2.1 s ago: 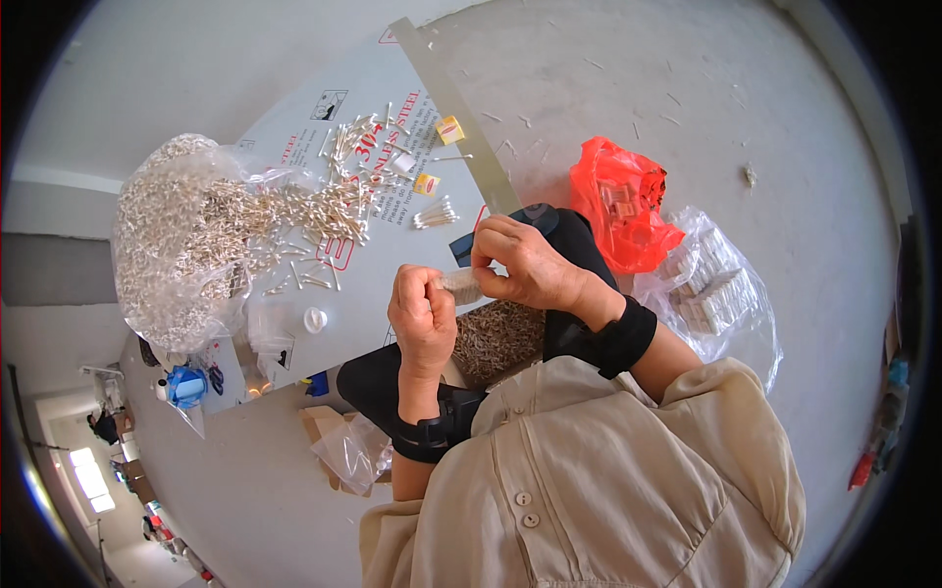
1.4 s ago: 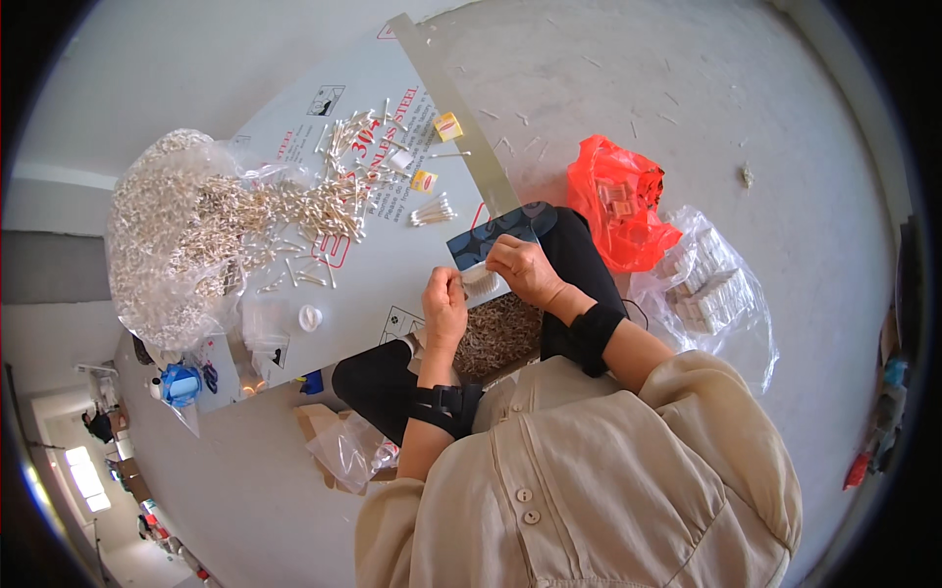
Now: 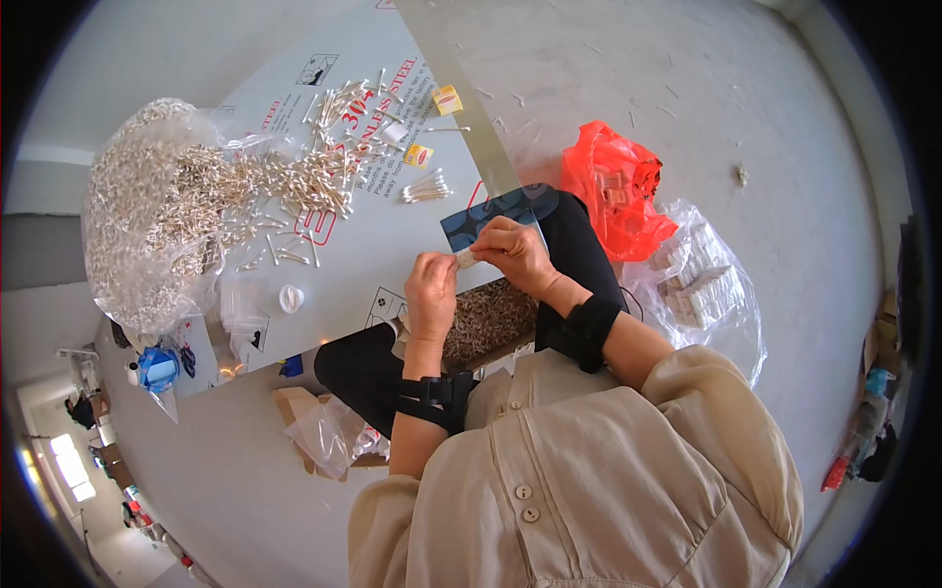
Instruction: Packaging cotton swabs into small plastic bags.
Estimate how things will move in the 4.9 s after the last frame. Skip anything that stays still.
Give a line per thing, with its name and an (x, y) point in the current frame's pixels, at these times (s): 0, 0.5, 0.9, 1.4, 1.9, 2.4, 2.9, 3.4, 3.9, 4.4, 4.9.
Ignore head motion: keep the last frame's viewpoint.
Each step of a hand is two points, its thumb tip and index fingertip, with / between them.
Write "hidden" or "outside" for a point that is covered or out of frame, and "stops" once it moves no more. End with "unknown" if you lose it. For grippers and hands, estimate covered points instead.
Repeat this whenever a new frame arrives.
left hand: (453, 266)/(452, 258) (452, 263)/(449, 263) (450, 263)/(449, 263) (453, 258)/(450, 259) (459, 256)/(454, 254) (466, 252)/(463, 251) (443, 267)/(443, 261) (449, 265)/(441, 253) (455, 260)/(452, 258) (448, 262)/(446, 260) (436, 273)/(437, 268)

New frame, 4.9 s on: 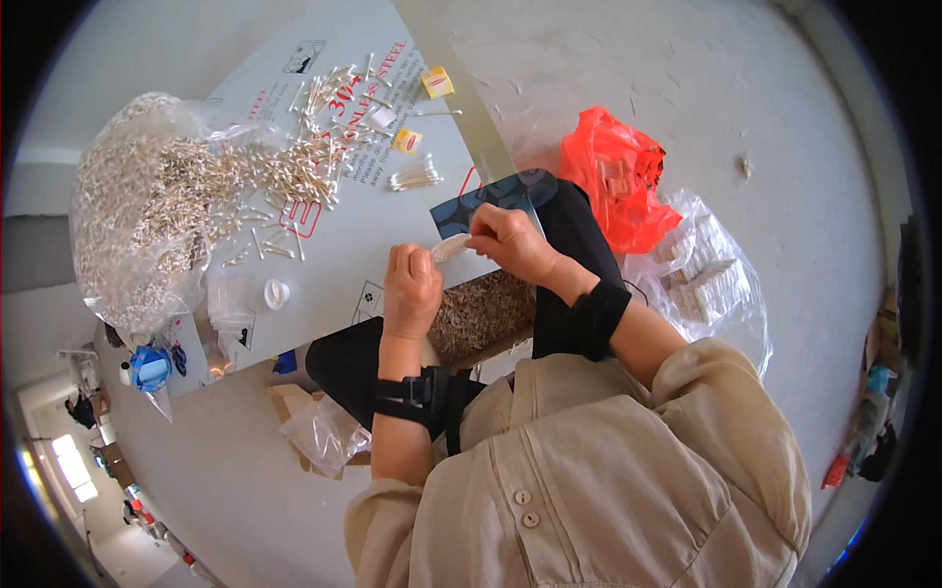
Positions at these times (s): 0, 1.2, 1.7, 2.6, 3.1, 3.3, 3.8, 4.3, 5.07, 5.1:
small clear zip bag filled with cotton swabs: (450, 248) (450, 248) (451, 249) (457, 253) (453, 253) (449, 257) (426, 249) (429, 262) (442, 278) (441, 278)
right hand: (463, 244)/(477, 237) (477, 264)/(478, 276) (477, 263)/(477, 274) (469, 245)/(473, 232) (462, 249)/(467, 240) (464, 248)/(469, 239) (453, 259)/(462, 245) (447, 273)/(441, 258) stops

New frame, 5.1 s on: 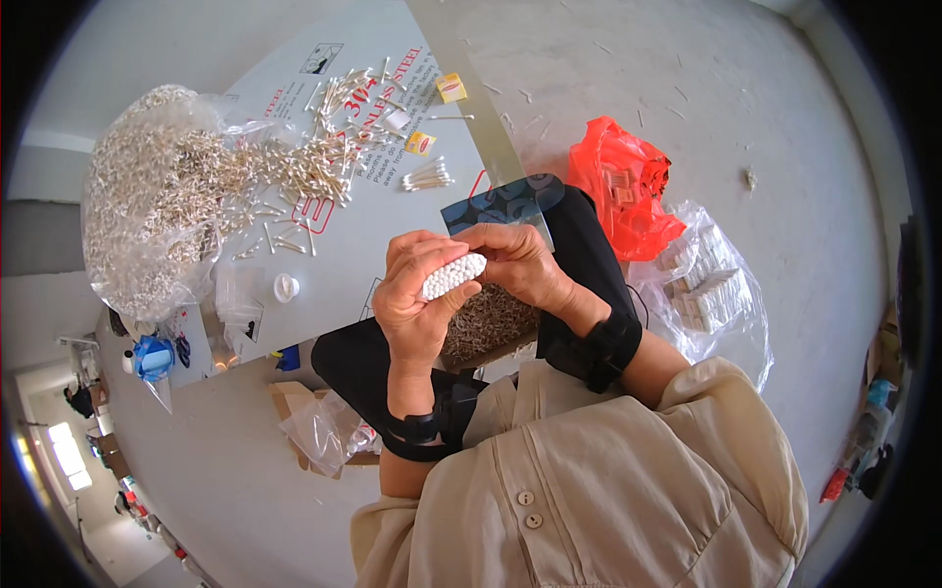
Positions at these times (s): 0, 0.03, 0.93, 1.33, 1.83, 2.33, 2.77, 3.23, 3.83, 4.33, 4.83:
small clear zip bag filled with cotton swabs: (452, 273) (452, 273) (458, 271) (459, 271) (465, 285) (469, 312) (473, 318) (476, 324) (469, 338) (470, 327) (487, 309)
left hand: (489, 284)/(463, 250) (488, 284)/(462, 249) (481, 288)/(457, 251) (474, 287)/(460, 253) (481, 306)/(471, 269) (497, 337)/(474, 308) (493, 340)/(453, 329) (501, 339)/(465, 327) (509, 342)/(476, 320) (497, 348)/(468, 312) (474, 327)/(470, 293)
right hand: (461, 273)/(449, 251) (462, 272)/(449, 250) (465, 267)/(453, 248) (467, 266)/(455, 245) (471, 275)/(458, 250) (478, 300)/(463, 273) (480, 310)/(463, 285) (474, 327)/(456, 303) (477, 333)/(460, 314) (480, 327)/(468, 303) (482, 271)/(462, 246)

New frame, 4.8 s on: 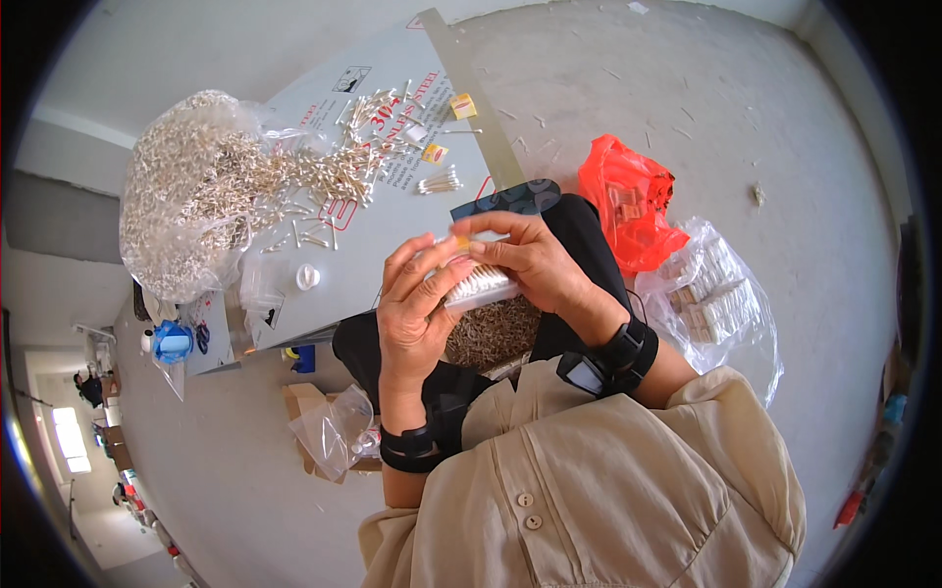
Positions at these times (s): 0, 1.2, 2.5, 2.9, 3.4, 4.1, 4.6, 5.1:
small clear zip bag filled with cotton swabs: (477, 278) (462, 286) (478, 269) (479, 272) (470, 271) (469, 303) (469, 304) (485, 264)
left hand: (464, 294)/(459, 258) (488, 297)/(458, 275) (487, 292)/(482, 277) (488, 296)/(484, 277) (468, 288)/(449, 265) (486, 321)/(452, 292) (491, 317)/(456, 286) (466, 269)/(465, 268)
right hand: (473, 245)/(458, 227) (477, 297)/(465, 273) (471, 265)/(474, 256) (468, 272)/(470, 259) (472, 294)/(462, 261) (483, 318)/(471, 284) (482, 319)/(477, 287) (493, 243)/(492, 247)

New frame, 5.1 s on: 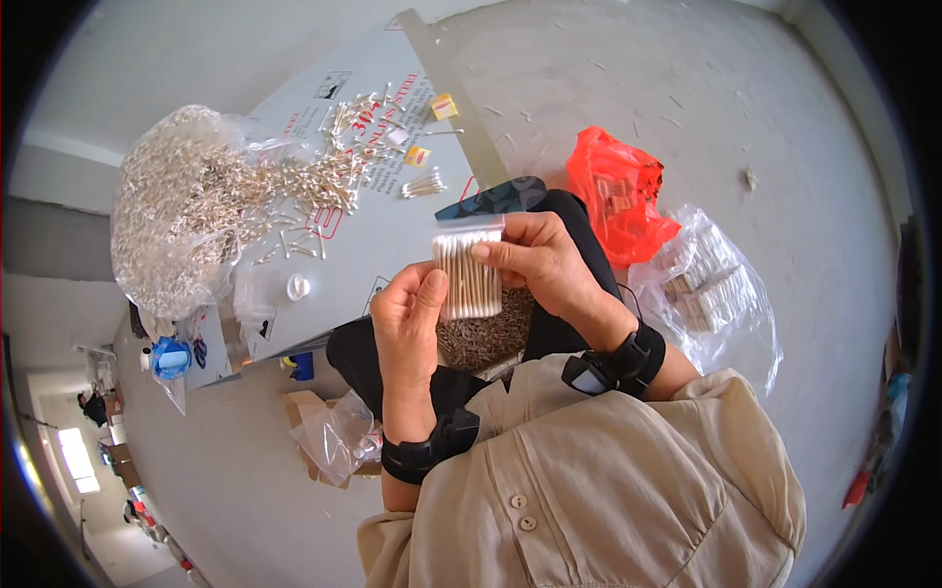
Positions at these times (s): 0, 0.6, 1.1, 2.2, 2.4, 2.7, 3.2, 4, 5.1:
small clear zip bag filled with cotton swabs: (469, 269) (504, 259) (510, 253) hidden hidden hidden hidden hidden hidden
small empty clear zip bag: hidden hidden hidden hidden hidden hidden (269, 310) (362, 281) (400, 297)
left hand: (450, 276)/(450, 273) (502, 285)/(495, 285) (471, 262)/(477, 263) (313, 316)/(320, 324) (290, 319)/(295, 322) (289, 296)/(286, 296) (289, 312)/(280, 315) (312, 279)/(311, 281) (303, 295)/(303, 293)
right hand: (477, 248)/(476, 251) (498, 231)/(494, 228) (500, 224)/(500, 232) (533, 226)/(524, 228) (495, 269)/(491, 272) (490, 267)/(487, 270) (472, 273)/(470, 277) (385, 293)/(374, 268) (416, 293)/(422, 286)

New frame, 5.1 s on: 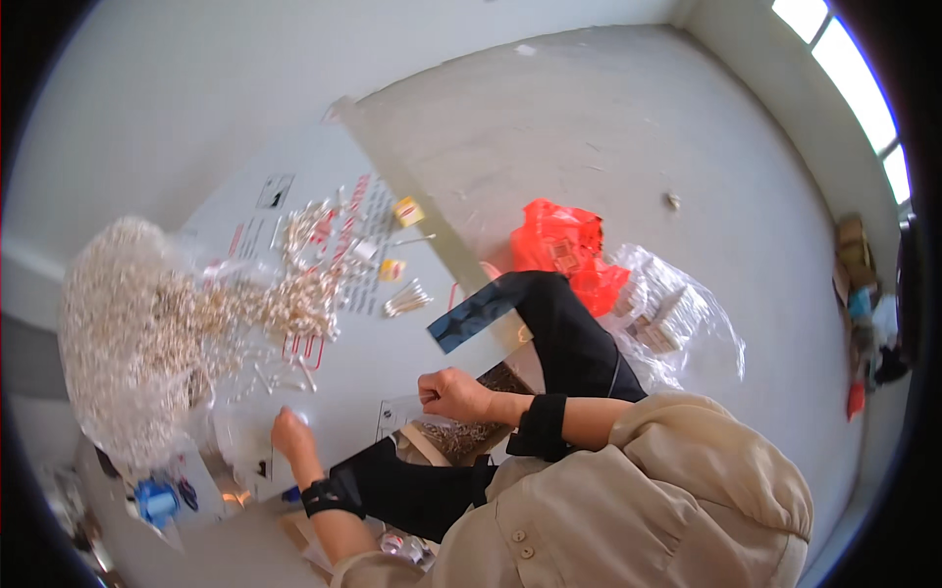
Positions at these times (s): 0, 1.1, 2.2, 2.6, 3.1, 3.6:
small empty clear zip bag: (408, 413) (481, 365) (504, 340) (505, 308) (517, 273) (526, 271)
left hand: (288, 422)/(288, 421) (466, 370)/(465, 377) (500, 331)/(497, 339) (490, 306)/(497, 298) (502, 272)/(506, 266) (504, 272)/(510, 265)
right hand: (424, 407)/(428, 398) (503, 334)/(514, 330) (516, 327)/(518, 338) (517, 320)/(518, 326) (516, 279)/(514, 284) (521, 285)/(518, 290)

